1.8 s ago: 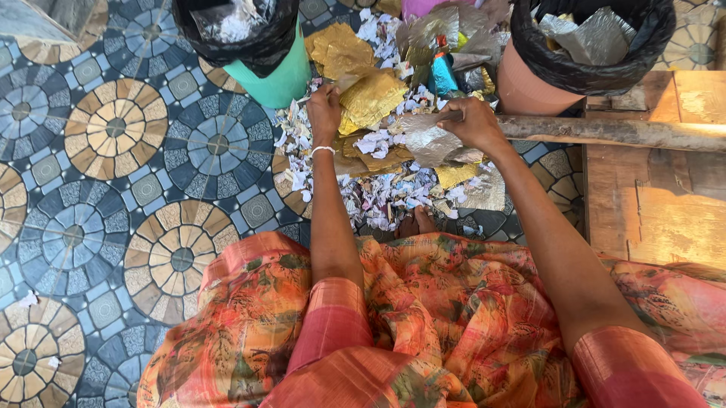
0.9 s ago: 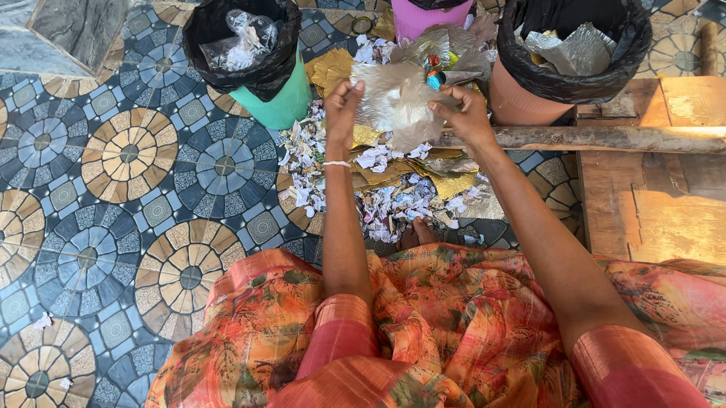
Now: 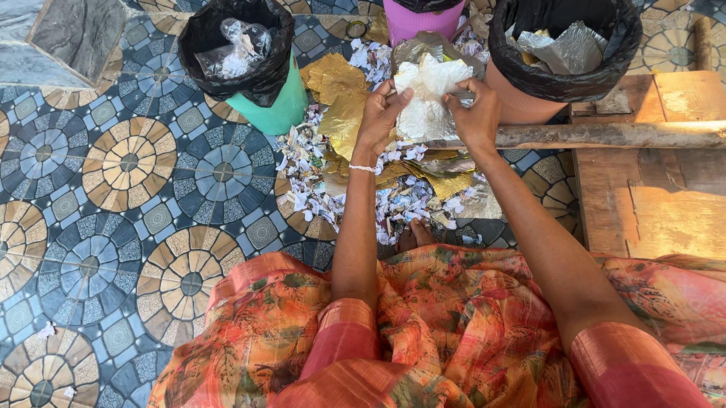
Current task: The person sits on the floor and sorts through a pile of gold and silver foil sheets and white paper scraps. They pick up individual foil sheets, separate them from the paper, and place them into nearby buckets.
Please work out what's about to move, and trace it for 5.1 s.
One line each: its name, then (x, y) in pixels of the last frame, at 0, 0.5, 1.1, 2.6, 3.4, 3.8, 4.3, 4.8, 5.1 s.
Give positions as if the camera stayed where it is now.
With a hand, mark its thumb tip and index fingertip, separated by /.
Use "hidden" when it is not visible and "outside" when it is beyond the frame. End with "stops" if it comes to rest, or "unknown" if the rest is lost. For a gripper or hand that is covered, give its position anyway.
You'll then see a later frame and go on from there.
square silver and gold foil sheet: (431, 97) (422, 105) (435, 96) (457, 100) hidden hidden hidden hidden hidden
round crinkled silver foil sheet: hidden (386, 162) (385, 156) (440, 90) (450, 93) (443, 111) (440, 112) (439, 114) (439, 107)
gold-backed silver foil sheet: hidden hidden hidden (353, 111) (353, 111) (353, 111) (353, 111) (352, 108) (358, 68)
left hand: (411, 93)/(411, 85) (408, 103)/(406, 88) (399, 165)/(394, 122) (432, 106)/(432, 106) (454, 137)/(459, 119) (349, 128)/(354, 104) (331, 130)/(332, 118) (324, 110)/(313, 92) (362, 72)/(357, 56)
right hand: (446, 96)/(454, 89) (425, 113)/(435, 88) (441, 96)/(450, 87) (446, 118)/(454, 117) (455, 97)/(453, 102) (457, 107)/(461, 104) (452, 108)/(458, 109) (452, 107)/(460, 111) (454, 101)/(455, 105)

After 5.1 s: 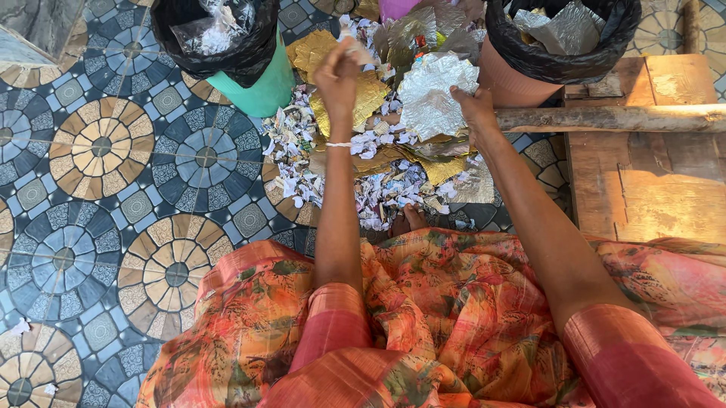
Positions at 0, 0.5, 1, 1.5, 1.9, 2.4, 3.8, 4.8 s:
gold-backed silver foil sheet: (356, 54) (451, 72) (456, 75) (445, 81) (438, 100) (434, 96) (544, 177) (466, 122)
left hand: (356, 57)/(352, 40) (414, 85)/(413, 68) (412, 90)/(411, 75) (420, 78)/(387, 54) (417, 90)/(418, 75) (397, 92)/(411, 70) (425, 64)/(415, 57) (386, 92)/(408, 75)
right hand: (451, 89)/(452, 93) (468, 84)/(463, 85) (454, 82)/(462, 81) (446, 89)/(450, 82) (440, 91)/(444, 81) (452, 90)/(453, 74) unknown

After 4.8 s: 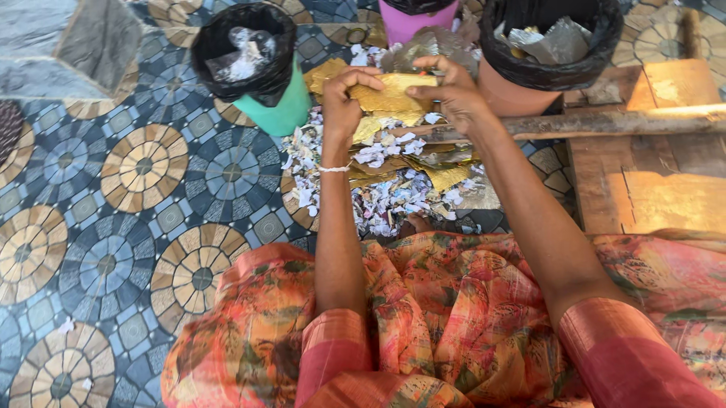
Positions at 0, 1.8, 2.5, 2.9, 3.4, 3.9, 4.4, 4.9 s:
square silver foil sheet with gold back: hidden (351, 114) (351, 114) (360, 98) (376, 53) (394, 68) (405, 87) (421, 98)
left hand: (364, 99)/(380, 83) (363, 134)/(366, 128) (369, 131)/(364, 120) (349, 102)/(344, 87) (345, 48)/(333, 41) (382, 74)/(371, 57) (368, 92)/(368, 90) (386, 139)/(379, 124)

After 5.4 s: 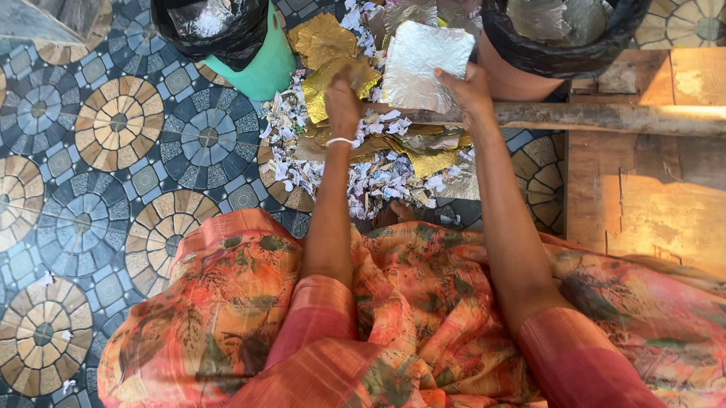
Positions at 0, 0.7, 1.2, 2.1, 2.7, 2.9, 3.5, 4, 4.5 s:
square silver foil sheet with gold back: (424, 68) (412, 95) (415, 70) (422, 71) hidden hidden hidden hidden hidden
ribbed gold and silver foil sheet: (349, 79) (371, 88) (408, 72) (423, 71) hidden hidden hidden hidden hidden
shiny gold and silver foil sheet: hidden hidden (330, 87) (330, 87) (330, 87) (330, 87) (330, 87) (317, 75) (353, 71)
left hand: (346, 95)/(346, 69) (377, 58)/(379, 50) (381, 46)/(383, 36) (386, 67)/(390, 61) (341, 61)/(346, 52) (332, 69)/(334, 65) (363, 107)/(340, 73) (339, 87)/(340, 83) (377, 88)/(374, 68)
right hand: (436, 72)/(439, 72) (420, 96)/(429, 87) (421, 74)/(437, 52) (460, 54)/(452, 56) (574, 24)/outside (587, 10)/outside (422, 67)/(415, 51) (398, 92)/(395, 79) (406, 91)/(413, 75)

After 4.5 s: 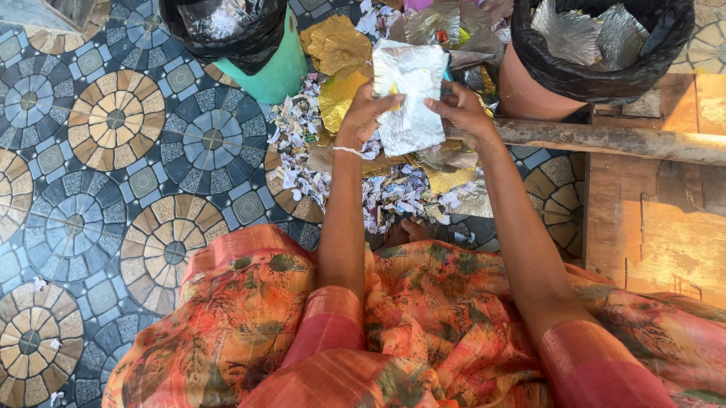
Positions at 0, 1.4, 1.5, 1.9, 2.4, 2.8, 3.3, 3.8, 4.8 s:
shiny gold and silver foil sheet: (408, 96) (413, 104) (415, 105) (416, 107) (416, 106) (422, 102) (424, 103) (489, 191) (511, 183)
left hand: (398, 99)/(395, 77) (394, 88)/(396, 92) (397, 87)/(400, 88) (398, 82)/(401, 85) (406, 98)/(404, 85) (411, 97)/(407, 79) (421, 97)/(414, 80) (432, 85)/(423, 61) (433, 98)/(426, 90)
right hand: (429, 104)/(435, 87) (426, 109)/(425, 101) (427, 111)/(426, 103) (429, 115)/(429, 106) (431, 109)/(435, 97) (436, 105)/(441, 91) (435, 93)/(441, 82) (453, 89)/(459, 74) (463, 96)/(464, 88)

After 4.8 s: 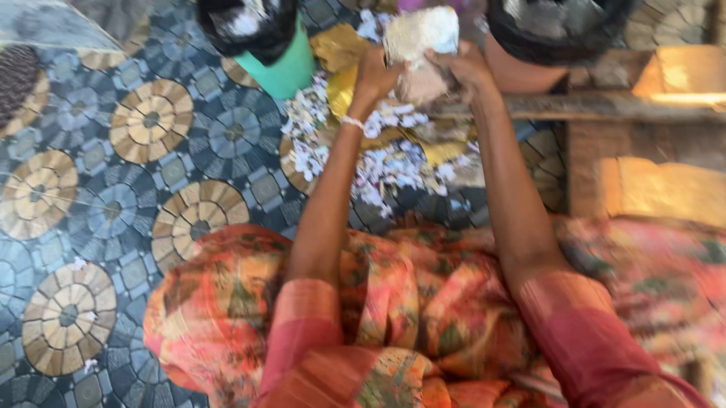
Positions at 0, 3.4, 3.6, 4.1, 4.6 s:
shiny gold and silver foil sheet: (421, 48) (264, 62) (263, 54) (264, 36) (378, 44)
left hand: (405, 64)/(400, 59) (248, 38)/(243, 37) (250, 32)/(238, 41) (253, 34)/(250, 28) (367, 48)/(365, 42)
right hand: (428, 57)/(429, 51) (437, 215)/(444, 219) (426, 217)/(436, 224) (376, 124)/(376, 117) (410, 28)/(403, 43)

